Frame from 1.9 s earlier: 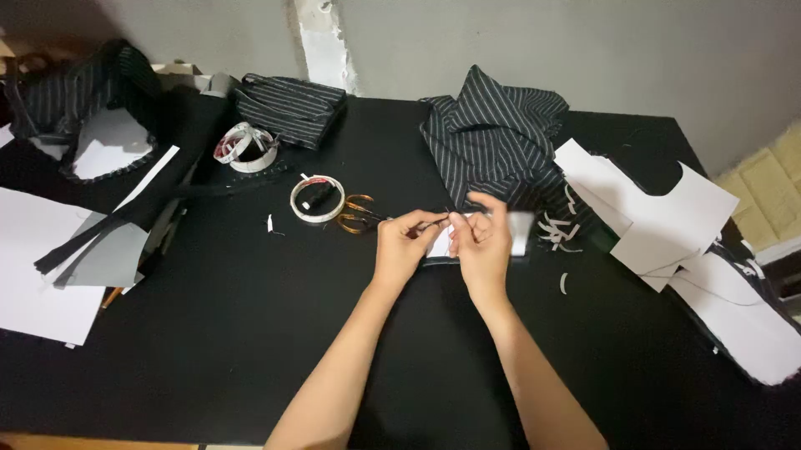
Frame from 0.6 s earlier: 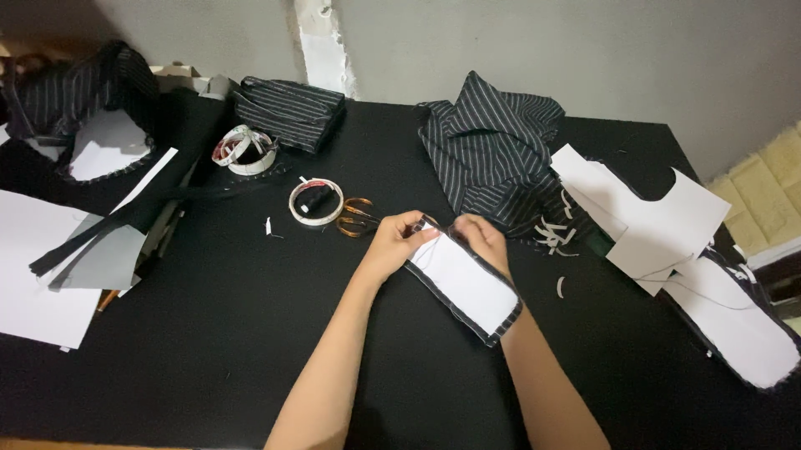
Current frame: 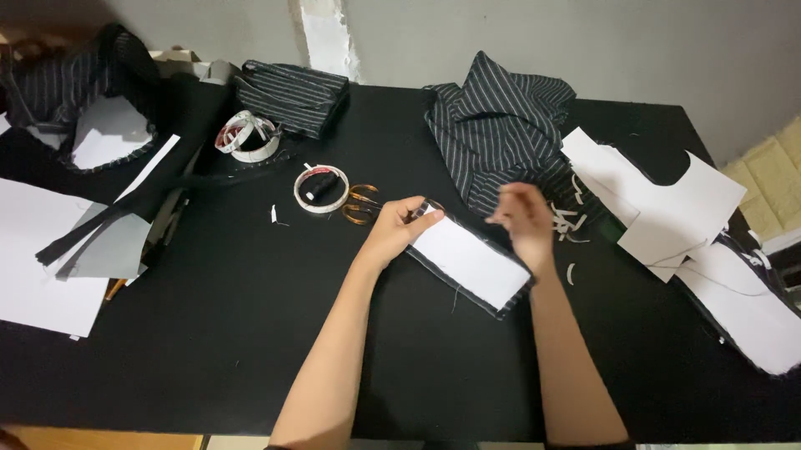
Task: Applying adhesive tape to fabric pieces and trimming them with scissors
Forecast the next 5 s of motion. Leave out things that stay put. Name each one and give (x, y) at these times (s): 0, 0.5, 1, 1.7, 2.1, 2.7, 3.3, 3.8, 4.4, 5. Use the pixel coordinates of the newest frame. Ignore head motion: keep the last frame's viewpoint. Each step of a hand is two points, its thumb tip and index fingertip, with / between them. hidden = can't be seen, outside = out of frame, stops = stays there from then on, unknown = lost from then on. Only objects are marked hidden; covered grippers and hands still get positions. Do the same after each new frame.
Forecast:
rectangular pinstriped fabric piece with white backing: (468, 260) (466, 263) (465, 272) (459, 284) (467, 282) (451, 215) (452, 206) (458, 207) (475, 220) (477, 221)
left hand: (442, 215)/(441, 217) (444, 213)/(444, 217) (446, 220)/(441, 226) (448, 229)/(444, 232) (449, 234)/(447, 232) (416, 192)/(410, 200) (417, 191)/(414, 197) (423, 192)/(421, 185) (437, 210)/(433, 198) (439, 212)/(438, 201)
right hand: (507, 197)/(506, 187) (454, 214)/(453, 210) (455, 218)/(453, 217) (450, 227)/(449, 225) (460, 229)/(457, 228) (566, 179)/(559, 172) (444, 219)/(443, 225) (448, 214)/(437, 209) (445, 214)/(441, 208) (451, 215)/(446, 208)

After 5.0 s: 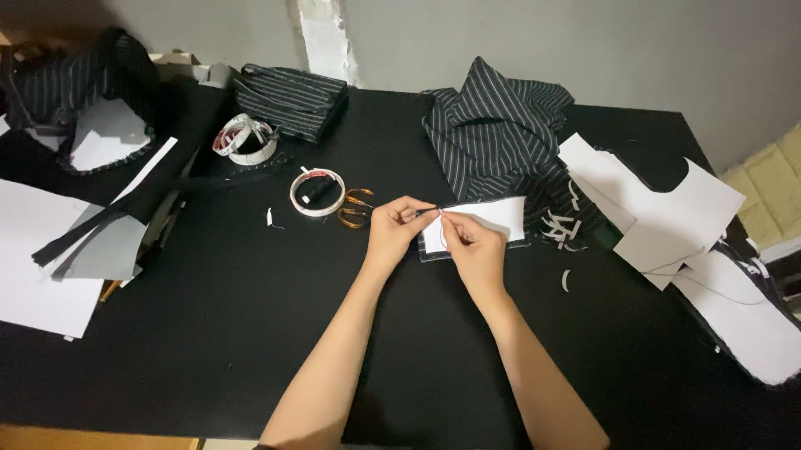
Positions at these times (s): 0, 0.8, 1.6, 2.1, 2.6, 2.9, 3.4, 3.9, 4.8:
rectangular pinstriped fabric piece with white backing: (471, 228) (480, 228) (477, 221) (459, 247) (461, 271) (463, 269) (462, 262) (440, 280) (455, 275)
left hand: (433, 218)/(433, 207) (443, 224)/(444, 211) (429, 216)/(433, 207) (418, 205)/(413, 200) (442, 218)/(436, 219) (441, 219)/(432, 225) (434, 215)/(433, 213) (434, 224)/(439, 217) (438, 222)/(439, 223)
right hand: (445, 222)/(440, 214) (450, 218)/(446, 222) (455, 216)/(440, 225) (505, 207)/(492, 188) (449, 226)/(439, 216) (474, 206)/(461, 213) (542, 192)/(538, 197) (553, 191)/(548, 191) (449, 222)/(444, 219)

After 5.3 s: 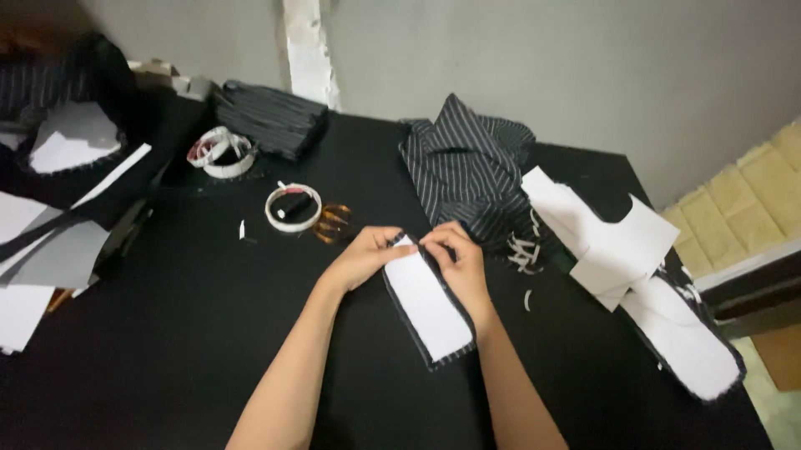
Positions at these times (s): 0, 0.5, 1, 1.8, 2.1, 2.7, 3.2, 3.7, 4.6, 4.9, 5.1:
rectangular pinstriped fabric piece with white backing: (428, 301) (425, 296) (427, 294) (429, 295) (420, 309) (430, 306) (429, 278) (438, 259) (431, 238) stops
left hand: (416, 249)/(413, 251) (411, 245)/(409, 247) (413, 245)/(412, 246) (410, 246)/(411, 246) (412, 257)/(410, 257) (415, 260)/(417, 254) (401, 237)/(393, 239) (417, 241)/(412, 234) (411, 231)/(409, 218) (416, 236)/(414, 223) (415, 237)/(413, 225)
right hand: (428, 240)/(423, 241) (423, 247)/(420, 243) (424, 247)/(421, 241) (420, 250)/(416, 248) (418, 256)/(418, 255) (422, 257)/(424, 257) (489, 224)/(470, 213) (418, 240)/(416, 237) stops

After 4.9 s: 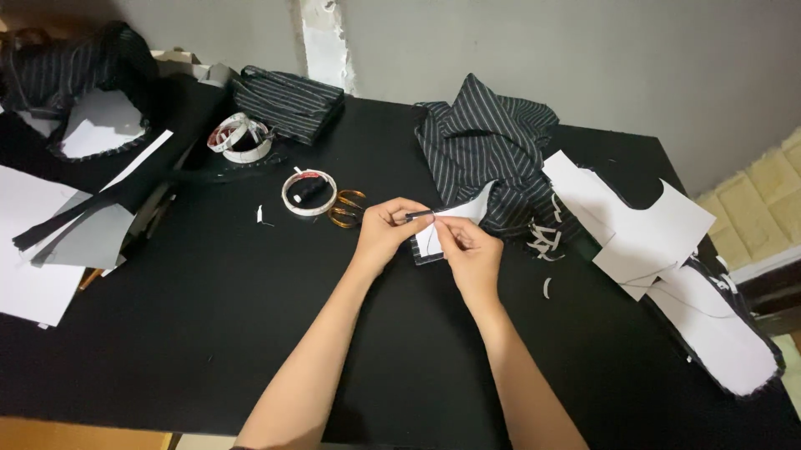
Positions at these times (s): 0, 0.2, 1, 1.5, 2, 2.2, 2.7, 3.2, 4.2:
rectangular pinstriped fabric piece with white backing: (448, 225) (450, 225) (450, 236) (442, 260) (449, 283) (443, 268) (441, 276) (442, 279) (424, 299)
left hand: (432, 220)/(429, 207) (431, 222)/(429, 209) (443, 234)/(452, 232) (408, 215)/(407, 208) (430, 234)/(430, 226) (418, 226)/(418, 218) (421, 227)/(422, 224) (425, 234)/(425, 225) (429, 246)/(424, 239)
right hand: (437, 226)/(435, 219) (438, 227)/(436, 219) (459, 215)/(468, 199) (479, 226)/(471, 210) (446, 225)/(442, 222) (503, 217)/(498, 214) (462, 222)/(459, 214) (441, 236)/(438, 229) (440, 239)/(439, 242)

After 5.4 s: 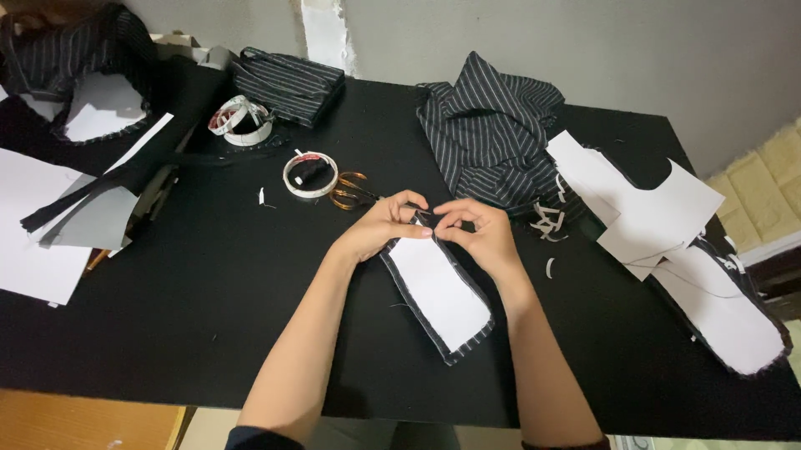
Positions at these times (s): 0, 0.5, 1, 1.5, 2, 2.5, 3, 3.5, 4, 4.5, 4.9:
rectangular pinstriped fabric piece with white backing: (437, 290) (442, 248) (446, 219) (456, 223) (457, 220) (462, 218) (468, 218) (446, 214) (453, 267) (450, 253) (455, 256)
left hand: (431, 235)/(431, 208) (427, 213)/(420, 192) (411, 193)/(408, 185) (428, 200)/(422, 193) (432, 206)/(429, 195) (435, 207)/(431, 196) (443, 222)/(449, 209) (416, 188)/(415, 181) (437, 220)/(434, 210) (431, 215)/(433, 208) (438, 213)/(437, 200)
right hand: (433, 235)/(435, 212) (435, 216)/(436, 205) (424, 236)/(418, 239) (449, 206)/(448, 197) (446, 212)/(446, 207) (448, 214)/(446, 208) (454, 208)/(449, 206) (549, 187)/(544, 177) (441, 220)/(437, 218) (533, 193)/(535, 192) (450, 212)/(446, 207)

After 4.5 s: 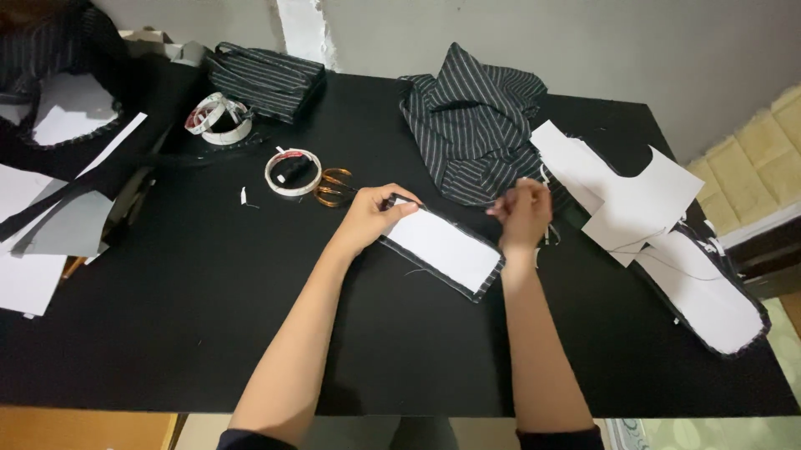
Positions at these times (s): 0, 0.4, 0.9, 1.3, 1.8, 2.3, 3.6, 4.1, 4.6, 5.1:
rectangular pinstriped fabric piece with white backing: (441, 246) (445, 250) (443, 249) (437, 267) (451, 259) (436, 219) (448, 262) (450, 252) (422, 259) (407, 281)
scissors with amber handles: (337, 189) (337, 189) (337, 189) (337, 189) (337, 189) (337, 189) (315, 192) (341, 171) (504, 204) (528, 302)
left hand: (420, 209)/(422, 202) (426, 207)/(426, 194) (421, 207)/(421, 189) (424, 217)/(420, 196) (427, 216)/(422, 190) (405, 196)/(396, 180) (423, 198)/(433, 218) (418, 192)/(431, 210) (409, 188)/(412, 223) (412, 195)/(391, 239)
right hand: (521, 184)/(523, 183) (439, 205)/(435, 200) (432, 215)/(429, 208) (436, 215)/(436, 216) (438, 216)/(437, 213) (463, 192)/(462, 186) (318, 183)/(312, 182) (334, 169)/(349, 161) (493, 238)/(476, 219) (526, 339)/(548, 321)

